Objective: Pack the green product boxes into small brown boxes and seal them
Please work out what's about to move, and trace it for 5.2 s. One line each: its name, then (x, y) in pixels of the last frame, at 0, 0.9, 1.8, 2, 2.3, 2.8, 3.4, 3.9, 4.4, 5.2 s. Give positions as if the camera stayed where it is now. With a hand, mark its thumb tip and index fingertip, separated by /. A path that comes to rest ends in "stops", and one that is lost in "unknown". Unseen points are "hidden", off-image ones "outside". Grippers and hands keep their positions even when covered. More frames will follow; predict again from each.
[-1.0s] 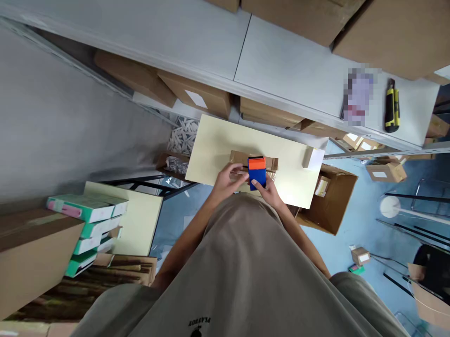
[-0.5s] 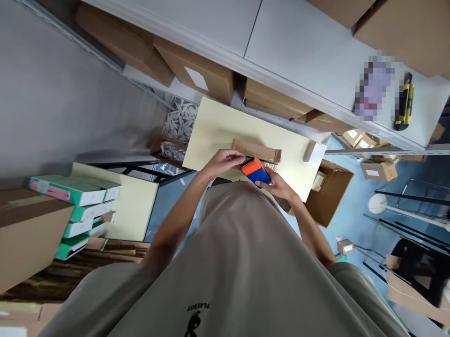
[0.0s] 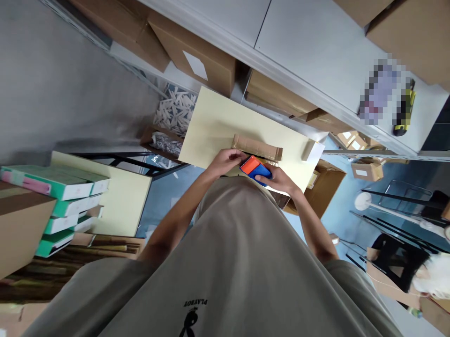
orange and blue tape dispenser: (256, 170) (264, 159) (269, 160) (299, 168) (303, 171) (295, 163) (293, 170) (293, 170) (291, 165) (290, 165)
small brown cardboard box: (257, 152) (257, 152) (257, 152) (257, 152) (257, 152) (257, 152) (255, 153) (258, 137) (257, 145) (257, 145)
left hand: (248, 157)/(247, 158) (229, 143)/(226, 147) (234, 148)/(230, 148) (234, 147)/(230, 147) (234, 147)/(230, 147) (233, 146)/(229, 147) (245, 153)/(232, 148) (233, 146)/(232, 146) (236, 157)/(229, 153) (268, 173)/(259, 173)
right hand: (255, 177)/(257, 172) (259, 163)/(270, 167) (260, 164)/(268, 164) (288, 173)/(299, 179) (290, 177)/(301, 178) (279, 165)/(282, 164) (265, 159)/(272, 162) (272, 158)/(273, 151) (277, 175)/(283, 167) (280, 172)/(279, 169)

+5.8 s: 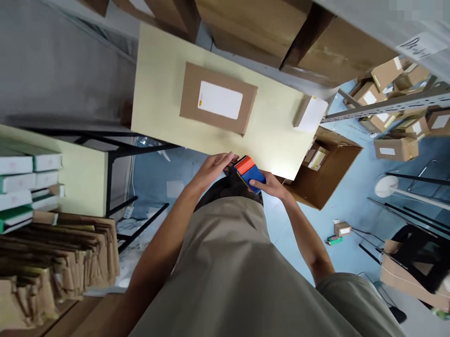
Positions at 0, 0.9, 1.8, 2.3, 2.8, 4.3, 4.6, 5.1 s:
orange and blue tape dispenser: (251, 174) (242, 204) (271, 146) (269, 148) (240, 161) (211, 150) (207, 152) (268, 162)
small brown cardboard box: (219, 99) (219, 99) (219, 99) (219, 99) (215, 101) (207, 114) stops
left hand: (235, 153)/(238, 159) (229, 193)/(229, 194) (222, 130)/(220, 132) (217, 122)/(215, 123) (216, 121)/(204, 106) (214, 105)/(198, 87) (242, 112)/(231, 99) (232, 125)/(217, 89)
right hand: (248, 181)/(249, 181) (241, 214)/(249, 205) (263, 154)/(273, 148) (261, 155)/(270, 154) (232, 170)/(238, 165) (216, 158)/(211, 152) (202, 157)/(197, 155) (260, 167)/(267, 165)

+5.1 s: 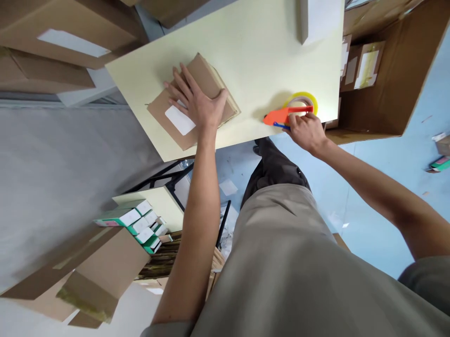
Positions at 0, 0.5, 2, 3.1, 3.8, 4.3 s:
orange and blue tape dispenser: (291, 113) (248, 112) (241, 98) hidden hidden hidden
small brown cardboard box: (193, 102) (189, 120) (173, 130) (145, 129) (179, 120) (176, 124)
left hand: (223, 96)/(182, 67) (228, 122)/(208, 92) (210, 143)/(213, 118) unknown
right hand: (281, 124)/(290, 117) (244, 123)/(250, 116) (230, 108)/(238, 105) unknown

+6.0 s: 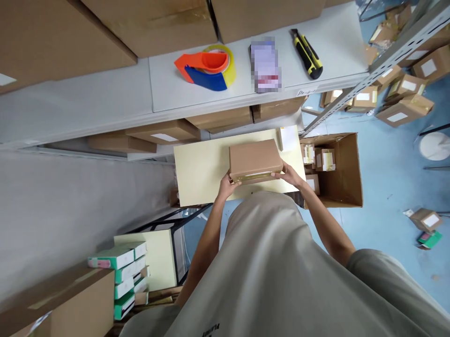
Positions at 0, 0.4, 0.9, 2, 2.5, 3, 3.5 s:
white shipping label: hidden hidden hidden (295, 154) (295, 154) (292, 204) (260, 170)
left hand: (241, 182)/(238, 170) (233, 185)/(231, 171) (244, 148)/(245, 136) (282, 159)/(285, 150) (286, 167)/(286, 146) (294, 163)/(294, 170) (256, 190)/(258, 182)
right hand: (271, 172)/(270, 160) (275, 179)/(269, 163) (283, 135)/(278, 128) (297, 164)/(294, 167) (296, 169)/(293, 170) (294, 200)/(295, 195) (264, 161)/(269, 157)

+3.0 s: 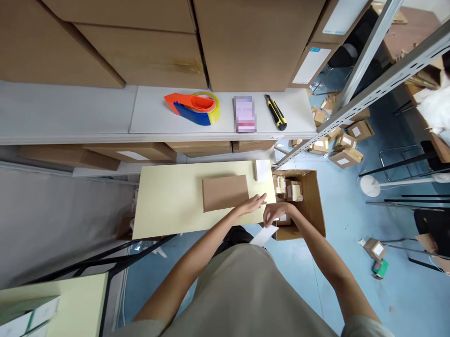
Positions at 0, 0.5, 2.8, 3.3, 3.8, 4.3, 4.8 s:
white shipping label: (264, 236) (235, 200) (232, 232) (235, 221) (233, 219) (231, 224) (235, 220)
left hand: (267, 194)/(267, 200) (228, 221)/(231, 212) (118, 208)/(115, 203) (216, 221)/(218, 217) (223, 225)/(220, 225) (216, 234)/(214, 231) (222, 227)/(218, 226)
right hand: (266, 232)/(267, 227) (239, 191)/(245, 188) (232, 232)/(238, 232) (235, 223)/(240, 224) (224, 238)/(224, 237) (248, 217)/(248, 218) (252, 212)/(252, 217)

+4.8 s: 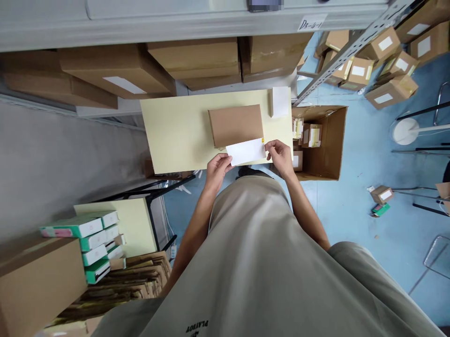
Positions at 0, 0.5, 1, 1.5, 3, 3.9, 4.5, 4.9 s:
white shipping label: (246, 152) (240, 142) (238, 130) stops
left hand: (232, 157)/(229, 158) (227, 141)/(225, 145) (224, 130)/(225, 133) (224, 129)/(226, 133) (223, 130)/(225, 134) (218, 129)/(221, 132) (217, 134)/(223, 135) (210, 154)/(211, 145)
right hand: (265, 144)/(265, 150) (253, 136)/(257, 142) (253, 126)/(252, 130) (253, 126)/(252, 129) (219, 152)/(227, 123) (221, 161)/(222, 131) (222, 155)/(230, 129) (253, 149)/(266, 136)

